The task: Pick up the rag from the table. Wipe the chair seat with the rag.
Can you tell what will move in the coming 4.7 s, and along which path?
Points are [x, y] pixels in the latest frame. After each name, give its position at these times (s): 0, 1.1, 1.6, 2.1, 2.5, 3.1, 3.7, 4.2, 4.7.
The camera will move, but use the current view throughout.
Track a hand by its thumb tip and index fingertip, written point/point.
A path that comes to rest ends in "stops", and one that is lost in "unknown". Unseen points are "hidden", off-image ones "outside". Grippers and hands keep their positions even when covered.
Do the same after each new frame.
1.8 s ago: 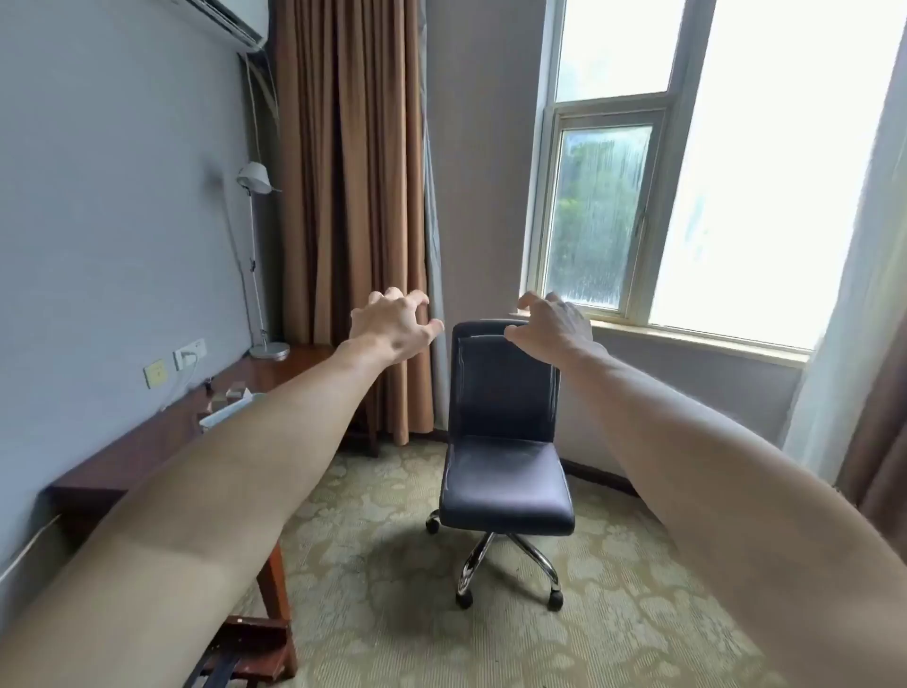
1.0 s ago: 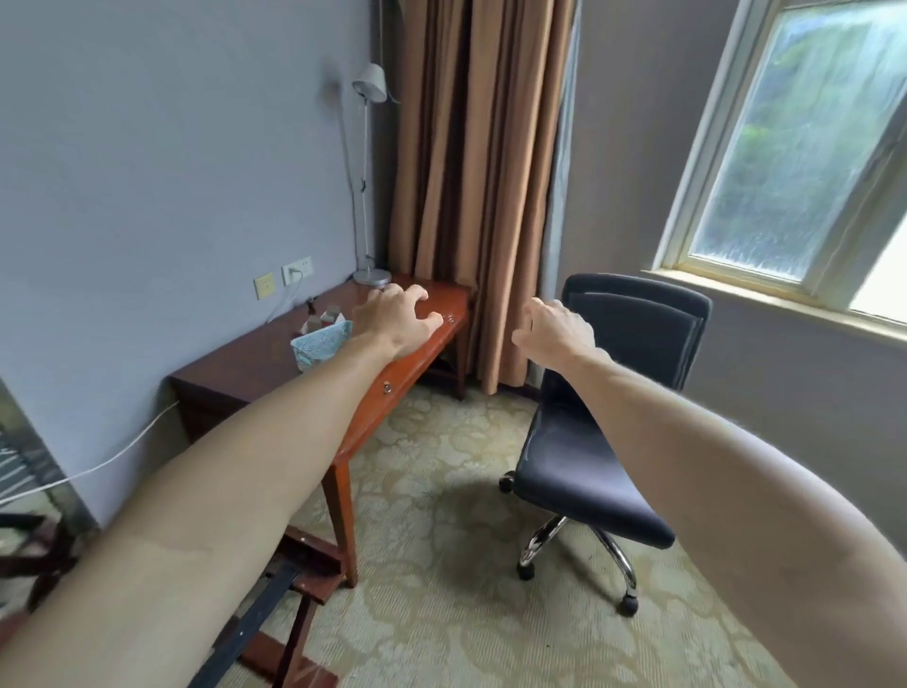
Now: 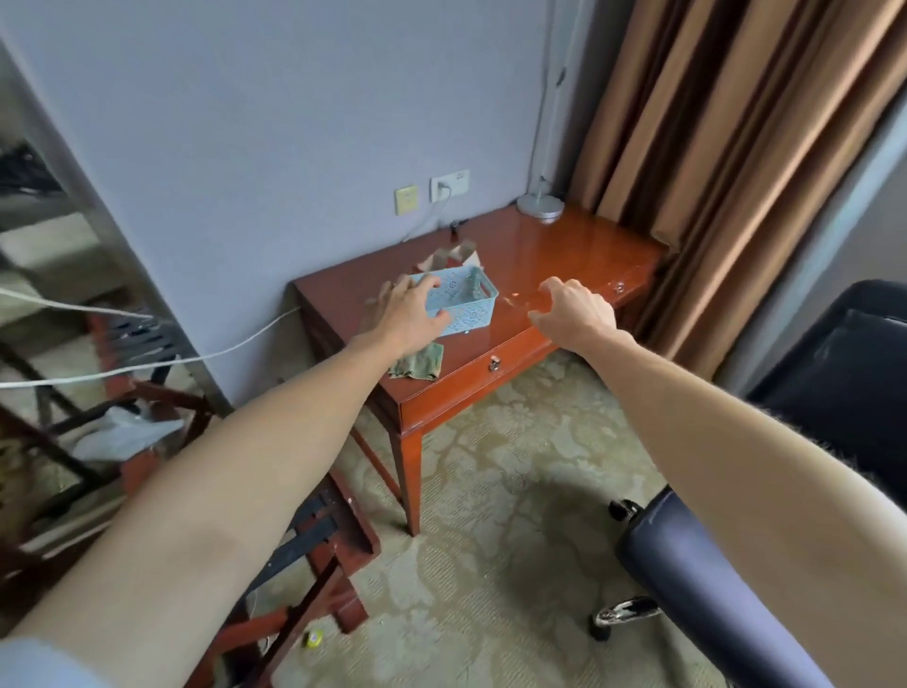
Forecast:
green folded rag: [418, 362] [418, 362] [418, 362] [418, 362] [433, 365] [460, 355] [608, 426] [771, 530] [858, 570]
left hand: [445, 311]/[437, 281] [404, 333]/[398, 318] [416, 350]/[413, 333] [424, 361]/[418, 338] [427, 365]/[422, 335] [445, 341]/[449, 337] [590, 399]/[591, 396] [760, 490]/[758, 486] [845, 535]/[843, 531]
right hand: [532, 306]/[543, 282] [435, 340]/[443, 325] [426, 353]/[429, 337] [444, 352]/[440, 333] [448, 349]/[446, 346] [480, 345]/[474, 339] [632, 422]/[621, 420] [808, 537]/[789, 528] [905, 592]/[882, 571]

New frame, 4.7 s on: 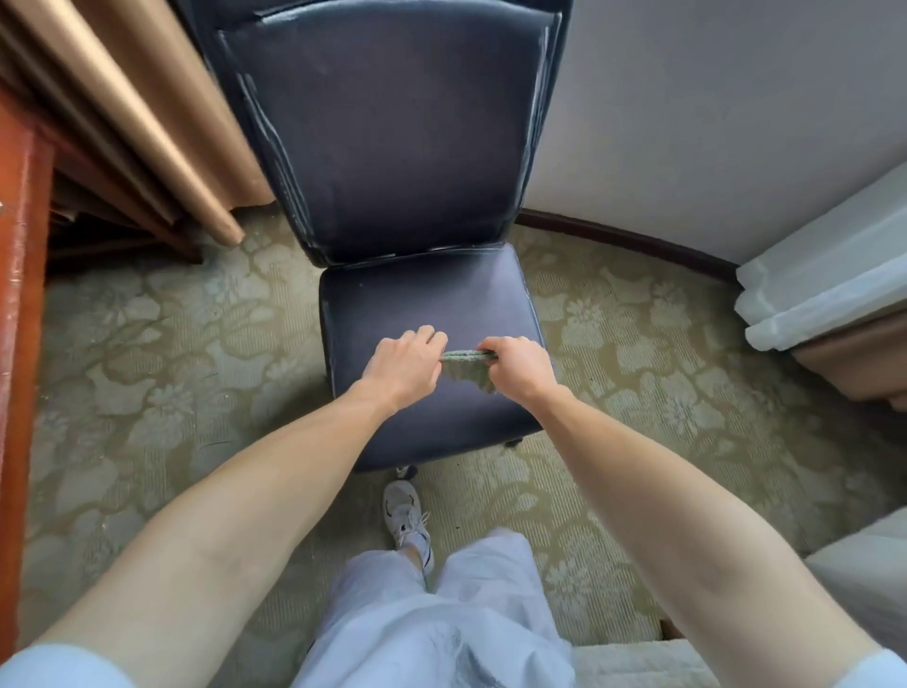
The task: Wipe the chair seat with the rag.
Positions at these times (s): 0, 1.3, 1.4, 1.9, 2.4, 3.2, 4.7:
green folded rag: [466, 366] [514, 315] [508, 311] [496, 312] [508, 330] [518, 340] [526, 342]
black leather swivel chair: [422, 295] [422, 295] [422, 295] [422, 295] [422, 295] [414, 325] [431, 319]
left hand: [437, 355]/[434, 347] [495, 315]/[490, 310] [489, 309]/[482, 302] [479, 315]/[469, 299] [488, 329]/[485, 308] [495, 337]/[491, 314] [507, 361]/[492, 339]
right hand: [498, 365]/[477, 352] [538, 296]/[534, 298] [530, 289]/[528, 289] [499, 319]/[498, 293] [512, 333]/[516, 305] [518, 350]/[514, 326] [530, 351]/[523, 326]

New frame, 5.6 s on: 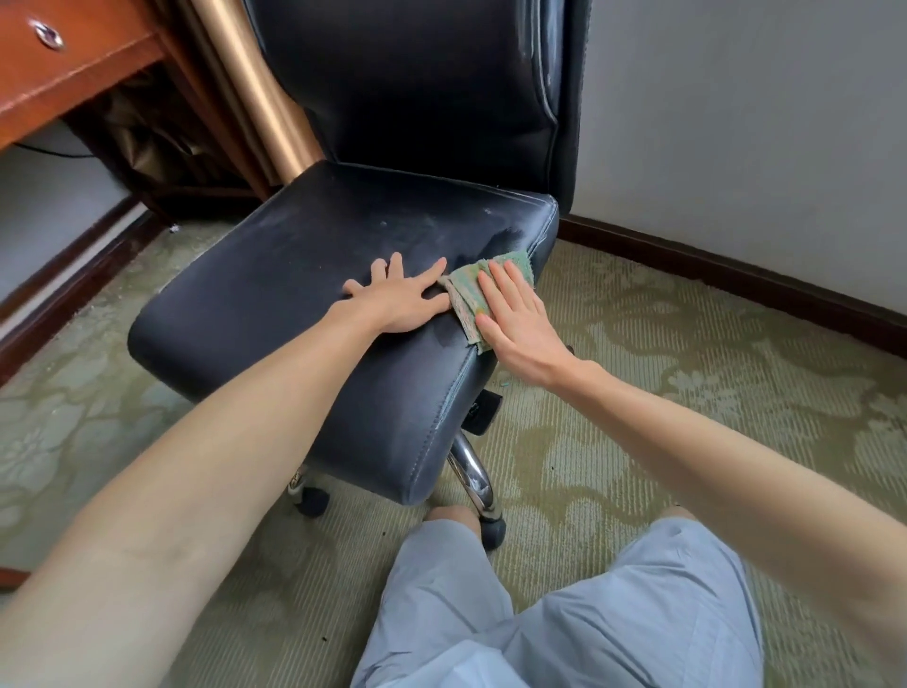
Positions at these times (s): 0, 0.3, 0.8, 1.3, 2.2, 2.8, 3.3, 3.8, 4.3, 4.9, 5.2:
green folded rag: [482, 292] [461, 341] [481, 307] [476, 307] [437, 391] [428, 384] [402, 404] [401, 399] [344, 413] [277, 445] [366, 385]
left hand: [452, 294]/[442, 258] [462, 293]/[444, 257] [452, 288]/[445, 253] [445, 305]/[439, 269] [450, 305]/[442, 268] [450, 315]/[441, 276] [435, 324]/[433, 282] [413, 311]/[403, 261] [339, 340]/[334, 298] [314, 350]/[316, 313] [317, 352]/[320, 315]
right hand: [479, 313]/[483, 269] [456, 373]/[462, 317] [483, 329]/[485, 282] [473, 324]/[482, 277] [448, 432]/[423, 383] [441, 421]/[412, 380] [421, 437]/[386, 411] [410, 429]/[379, 402] [352, 440]/[325, 409] [315, 467]/[248, 461] [370, 413]/[347, 373]

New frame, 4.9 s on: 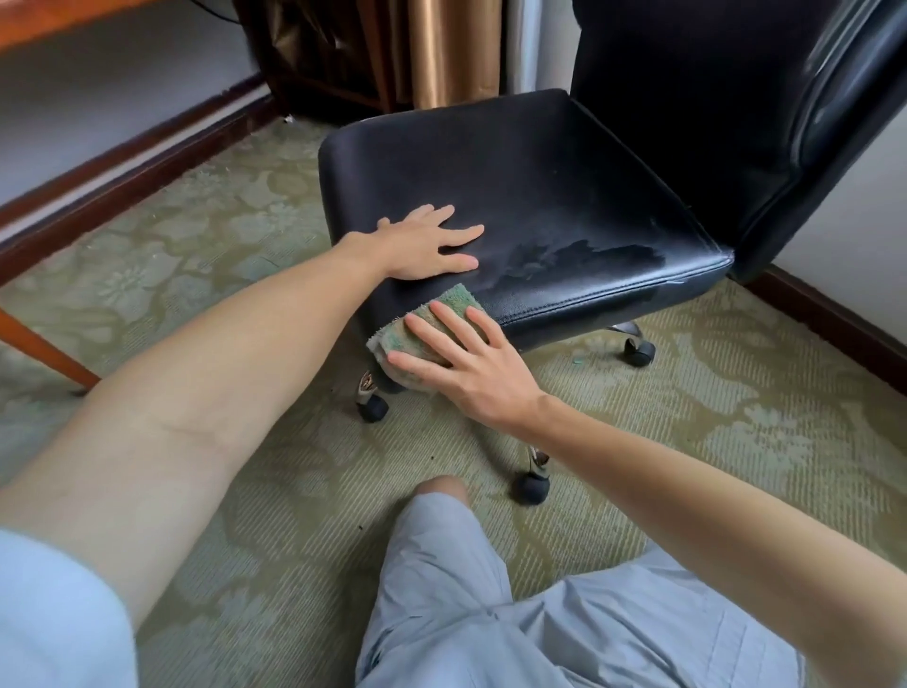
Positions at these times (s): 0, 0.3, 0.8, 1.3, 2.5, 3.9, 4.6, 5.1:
green folded rag: [422, 335] [517, 307] [499, 313] [593, 283] [660, 268] [657, 258] [668, 234] [648, 257]
black leather swivel chair: [536, 199] [533, 195] [540, 195] [548, 195] [553, 193] [568, 177] [553, 176] [559, 174]
left hand: [473, 261]/[476, 228] [475, 263]/[479, 231] [471, 265]/[475, 231] [535, 235]/[535, 209] [572, 236]/[568, 210] [583, 233]/[580, 206] [593, 228]/[585, 202] [591, 227]/[585, 203]
right hand: [446, 366]/[397, 340] [513, 334]/[503, 291] [482, 341]/[476, 297] [584, 303]/[584, 267] [638, 284]/[636, 248] [660, 272]/[641, 248] [660, 234]/[656, 207] [627, 266]/[621, 235]

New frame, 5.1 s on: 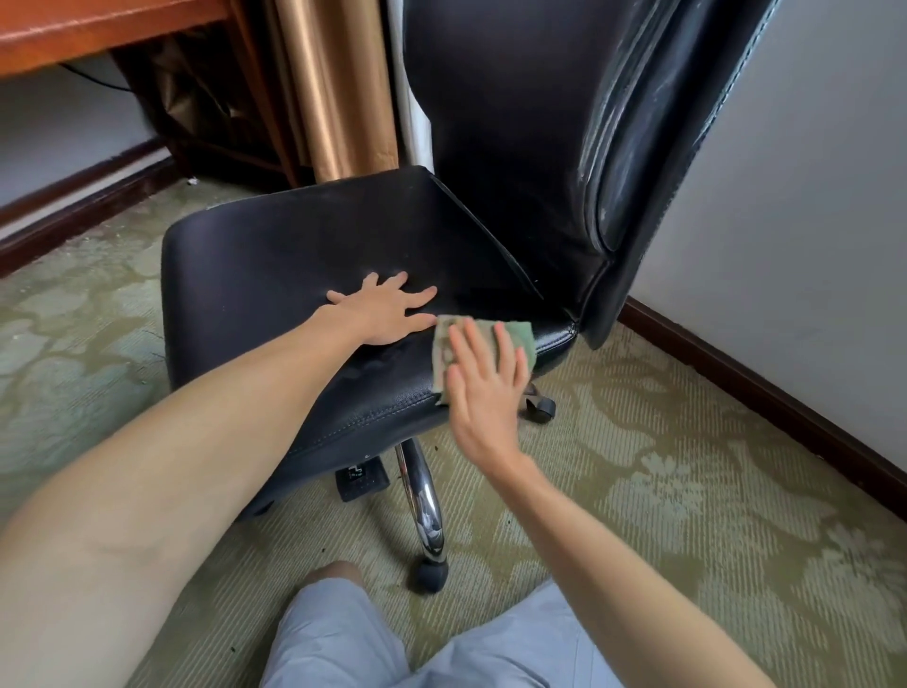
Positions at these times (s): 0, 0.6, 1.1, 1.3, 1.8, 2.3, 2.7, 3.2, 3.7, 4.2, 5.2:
green folded rag: [480, 349] [467, 366] [511, 336] [491, 348] [512, 311] [520, 277] [519, 263] [514, 248] [500, 211] [479, 201] [470, 192]
black leather swivel chair: [390, 267] [392, 274] [391, 272] [391, 271] [383, 266] [389, 248] [381, 251] [392, 258] [382, 254] [367, 248] [369, 244]
left hand: [434, 314]/[434, 287] [432, 338]/[432, 302] [445, 337]/[440, 301] [452, 330]/[444, 296] [474, 310]/[454, 282] [488, 297]/[472, 252] [497, 283]/[470, 245] [469, 278]/[467, 245] [444, 250]/[452, 219] [433, 239]/[432, 204] [436, 244]/[437, 209]
right hand: [456, 361]/[456, 325] [435, 387]/[429, 352] [501, 344]/[497, 314] [475, 361]/[469, 329] [512, 317]/[504, 292] [519, 283]/[506, 265] [515, 266]/[503, 251] [508, 251]/[509, 234] [499, 211]/[510, 205] [473, 206]/[482, 190] [468, 191]/[466, 180]

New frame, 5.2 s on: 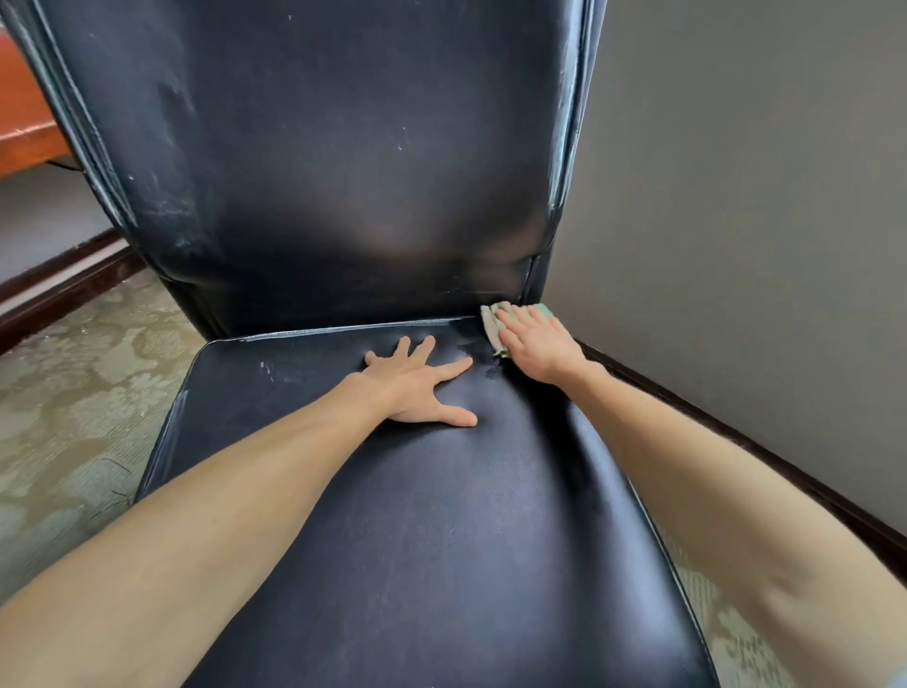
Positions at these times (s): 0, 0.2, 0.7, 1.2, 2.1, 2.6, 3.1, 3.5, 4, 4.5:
green folded rag: [506, 325] [533, 335] [517, 351] [549, 352] [498, 342] [519, 343] [428, 337] [511, 333] [491, 326] [400, 332]
black leather swivel chair: [383, 404] [406, 405] [411, 408] [416, 409] [399, 404] [395, 404] [382, 408] stops
left hand: [475, 418]/[469, 356] [481, 429]/[481, 363] [486, 444]/[496, 374] [438, 427]/[436, 353] [415, 427]/[405, 348] [415, 422]/[406, 349] [411, 420]/[392, 349] stops
right hand: [504, 327]/[498, 307] [536, 340]/[532, 319] [509, 351]/[503, 327] [539, 362]/[537, 350] [493, 348]/[490, 338] [519, 359]/[506, 339] [425, 337]/[416, 322] [510, 337]/[514, 345] [487, 335]/[480, 322] [406, 331]/[395, 324]

